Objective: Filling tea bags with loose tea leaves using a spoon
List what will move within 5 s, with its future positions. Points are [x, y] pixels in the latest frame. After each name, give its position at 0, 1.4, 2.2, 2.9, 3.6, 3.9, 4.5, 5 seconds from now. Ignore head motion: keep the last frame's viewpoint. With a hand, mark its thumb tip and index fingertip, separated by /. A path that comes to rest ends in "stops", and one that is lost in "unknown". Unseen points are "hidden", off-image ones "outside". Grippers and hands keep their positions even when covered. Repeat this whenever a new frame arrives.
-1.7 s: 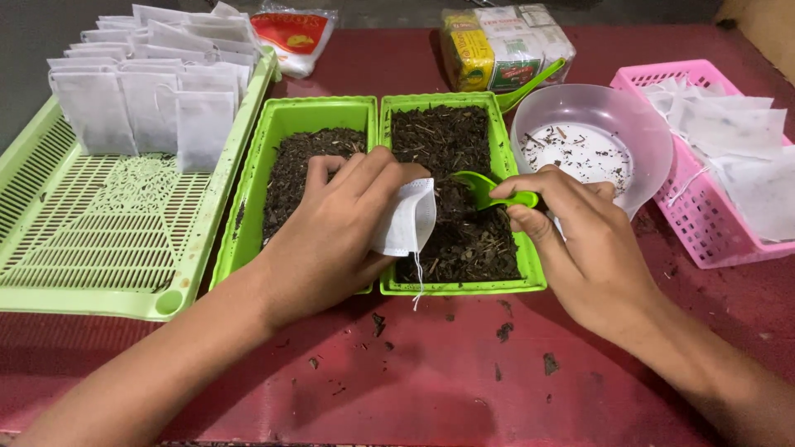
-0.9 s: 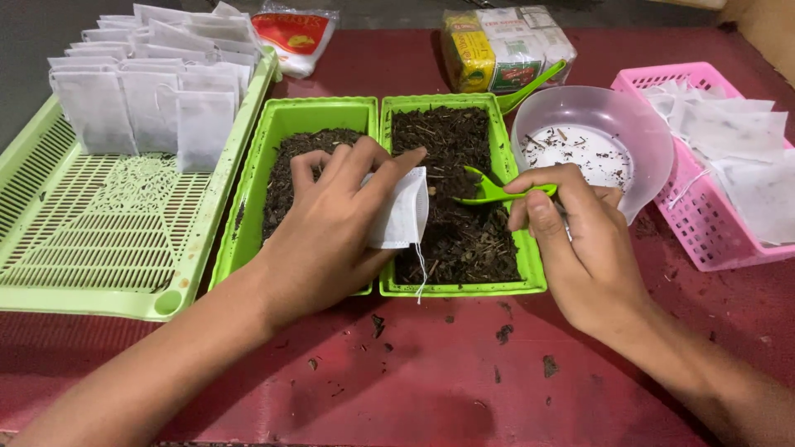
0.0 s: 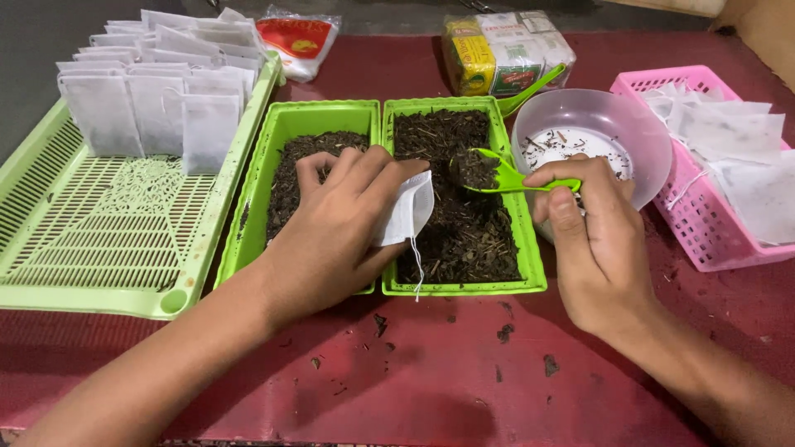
white drawstring tea bag: [405, 209] [397, 201] [398, 202] [399, 204] [411, 230] [413, 236] [412, 234] [398, 221]
green plastic spoon: [511, 180] [512, 179] [512, 181] [521, 201] [493, 232] [478, 240] [439, 243] [459, 205]
left hand: [398, 249]/[422, 167] [395, 239]/[409, 159] [396, 239]/[410, 161] [399, 241]/[410, 165] [402, 261]/[432, 185] [404, 265]/[437, 192] [416, 258]/[439, 200] [414, 243]/[437, 178]
right hand: [557, 193]/[531, 182] [576, 197]/[543, 181] [584, 192]/[546, 181] [634, 210]/[580, 196] [594, 233]/[540, 224] [551, 241]/[507, 235] [487, 271]/[446, 254] [555, 219]/[538, 202]

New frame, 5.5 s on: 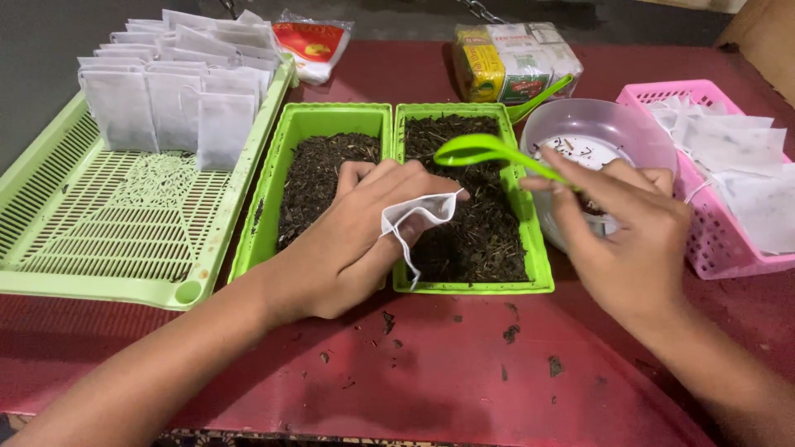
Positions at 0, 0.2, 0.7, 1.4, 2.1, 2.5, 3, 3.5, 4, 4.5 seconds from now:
white drawstring tea bag: [417, 217] [422, 225] [432, 226] [472, 215] [471, 226] [475, 202] [468, 204] [466, 200] [461, 189] [465, 202]
green plastic spoon: [499, 151] [490, 180] [462, 177] stops
left hand: [422, 218]/[463, 210] [421, 224]/[468, 211] [437, 213]/[452, 178] [448, 256]/[440, 229] [460, 274]/[457, 227] [444, 238]/[448, 237] [447, 250]/[455, 228] [436, 227]/[413, 228] [451, 241]/[443, 236] [449, 245]/[430, 240]
right hand: [561, 185]/[549, 151] [530, 202]/[511, 183] [485, 279]/[496, 245] [517, 239]/[505, 208] [519, 238]/[533, 232] [510, 237]/[504, 227] [501, 245]/[509, 237] [499, 247]/[513, 233] [496, 238]/[501, 220] [495, 255]/[504, 227]

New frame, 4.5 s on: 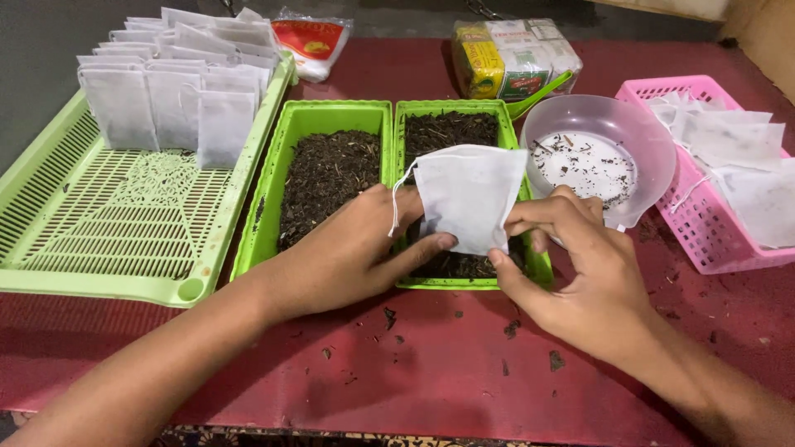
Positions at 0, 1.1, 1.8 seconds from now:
white drawstring tea bag: [467, 199] [492, 247] [513, 281]
left hand: [452, 242]/[433, 237] [459, 252]/[437, 258] [478, 255]/[498, 232]
right hand: [497, 252]/[506, 224] [481, 257]/[500, 245] [514, 253]/[511, 253]

